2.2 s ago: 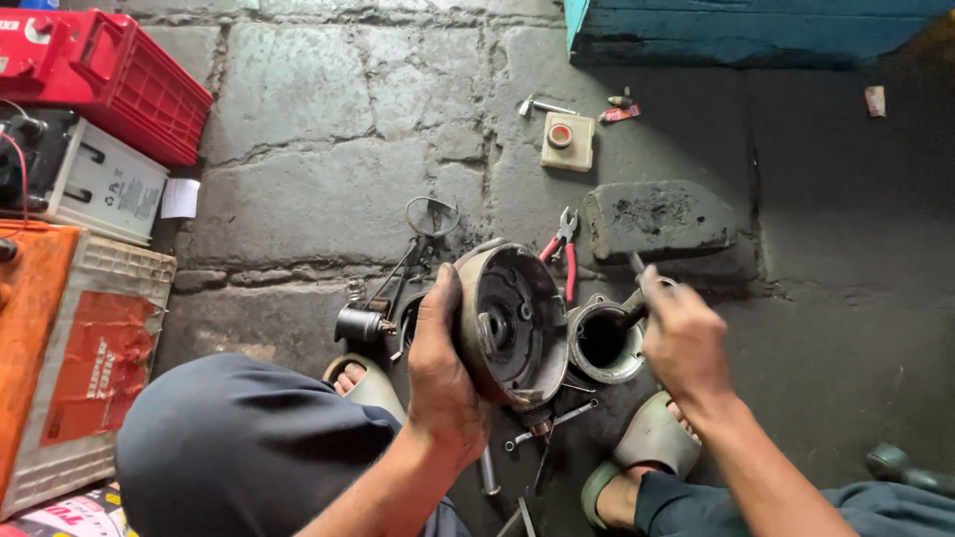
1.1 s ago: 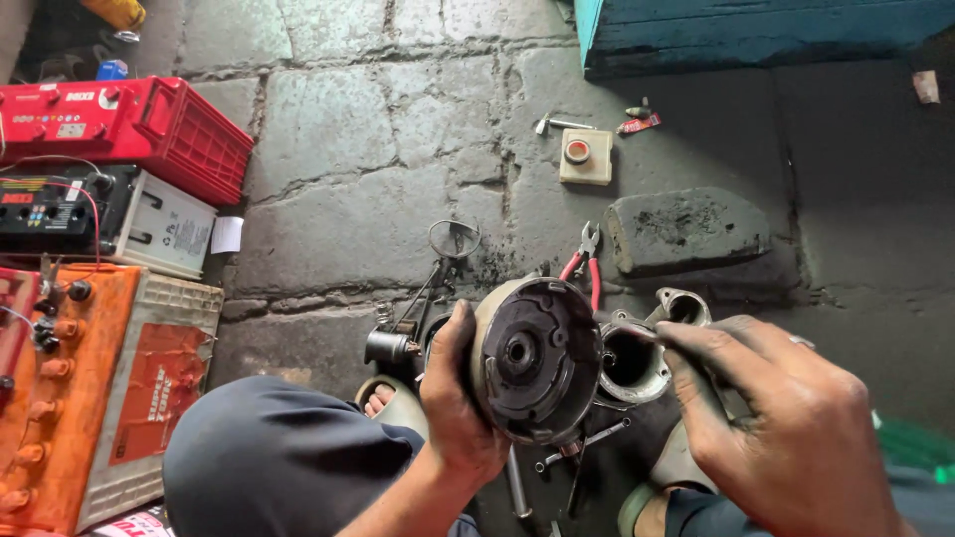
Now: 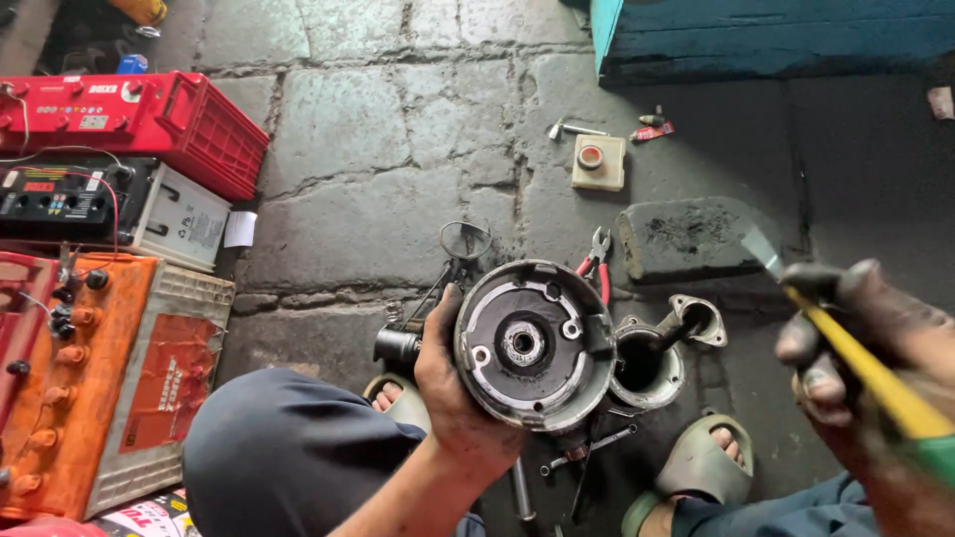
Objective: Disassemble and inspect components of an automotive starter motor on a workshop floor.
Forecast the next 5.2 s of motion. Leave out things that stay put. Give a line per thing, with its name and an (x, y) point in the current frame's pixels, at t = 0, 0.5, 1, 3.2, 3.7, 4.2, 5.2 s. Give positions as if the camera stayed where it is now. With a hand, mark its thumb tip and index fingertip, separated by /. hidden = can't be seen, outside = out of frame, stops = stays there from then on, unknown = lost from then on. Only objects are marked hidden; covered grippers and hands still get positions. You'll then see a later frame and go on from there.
round metal starter motor end cover: (533, 346) (550, 358) (585, 369) hidden hidden (577, 384) (573, 379)
yellow screwdriver with green handle: (880, 380) (842, 388) (811, 420) hidden hidden (792, 359) (789, 369)
left hand: (449, 290)/(524, 278) (461, 301)/(525, 292) (525, 333)/(592, 324) unknown
right hand: (866, 289)/(801, 275) (773, 373)/(719, 350) (706, 381)/(692, 345) unknown

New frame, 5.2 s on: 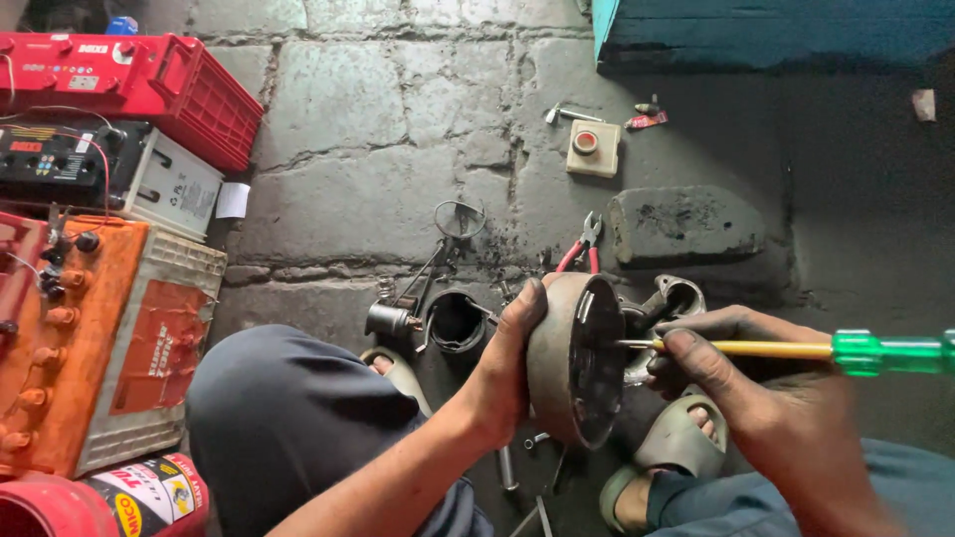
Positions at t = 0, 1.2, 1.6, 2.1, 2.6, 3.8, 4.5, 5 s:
round metal starter motor end cover: (576, 359) (560, 371) (560, 382) (560, 382) (569, 410) (574, 424) (577, 430) (568, 421)
yellow screwdriver with green handle: (791, 351) (792, 423) (780, 445) (776, 437) (778, 473) (789, 483) (796, 465) (786, 467)
left hand: (524, 284)/(601, 296) (486, 286)/(600, 304) (495, 293)/(586, 291) (505, 292)/(585, 304) (524, 303)/(601, 331) (552, 325)/(605, 368) (558, 355)/(593, 364) (549, 379)/(588, 428)
right hand: (679, 342)/(671, 341) (696, 400)/(672, 368) (669, 423)/(645, 393) (674, 423)/(647, 397) (684, 439)/(660, 403) (696, 439)/(661, 406) (683, 429)/(659, 404) (677, 427)/(649, 406)

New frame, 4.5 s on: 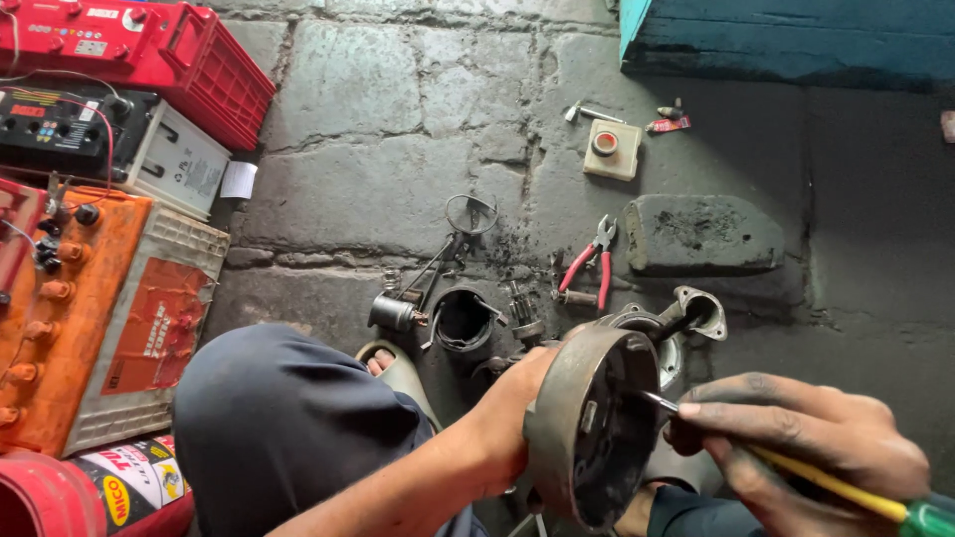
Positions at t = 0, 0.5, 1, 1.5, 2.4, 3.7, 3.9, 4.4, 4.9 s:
round metal starter motor end cover: (594, 427) (587, 418) (597, 390) (624, 333) (603, 360) (625, 357) (614, 347) (612, 347) (620, 369)
yellow screwdriver with green handle: (836, 486) (828, 489) (917, 492) (937, 457) (924, 483) (761, 501) (761, 498) (750, 495) (798, 454)
left hand: (581, 348)/(615, 360) (569, 373)/(608, 427) (548, 293)/(623, 341) (626, 382)/(625, 282) (601, 423)/(629, 342) (541, 284)/(625, 301) (531, 272)/(621, 273) (528, 277)/(614, 280) (541, 288)/(623, 309)
right hand: (711, 436)/(688, 409) (706, 434)/(679, 411) (807, 425)/(784, 394) (825, 358)/(832, 349) (815, 373)/(820, 349) (681, 434)/(683, 392) (686, 431)/(689, 396) (679, 431)/(680, 393) (698, 419)/(689, 380)

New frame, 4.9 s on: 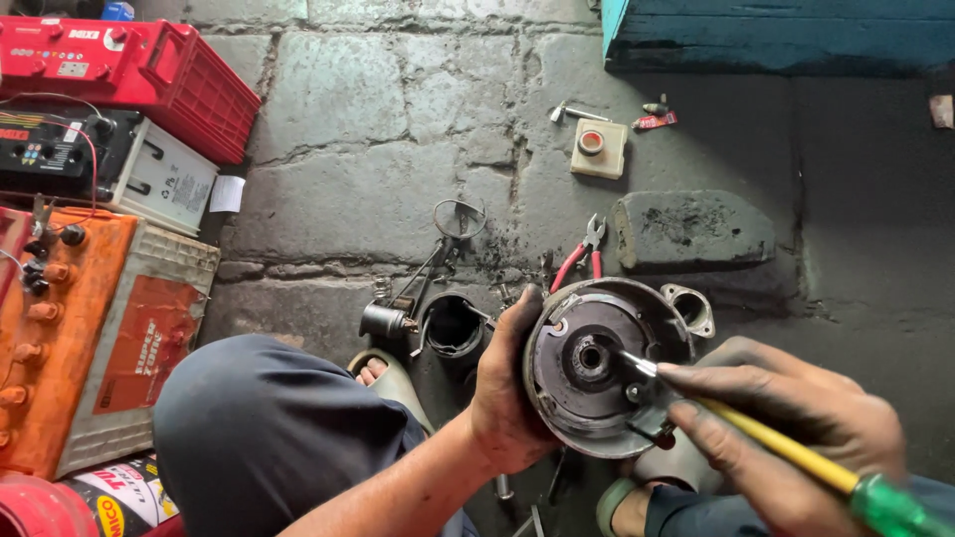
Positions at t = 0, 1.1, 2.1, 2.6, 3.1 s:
round metal starter motor end cover: (607, 367) (617, 377) (608, 387) (616, 400) (592, 393)
yellow screwdriver with green handle: (783, 445) (714, 508) (784, 475) (823, 445) (783, 392)
left hand: (526, 289)/(609, 307) (552, 361)/(597, 280) (522, 346)/(594, 306) (532, 330)/(614, 309) (538, 311)/(624, 328)
right hand: (684, 414)/(674, 375) (655, 461)/(658, 421) (710, 416)/(692, 390) (723, 410)/(710, 396) (691, 373)/(680, 365)

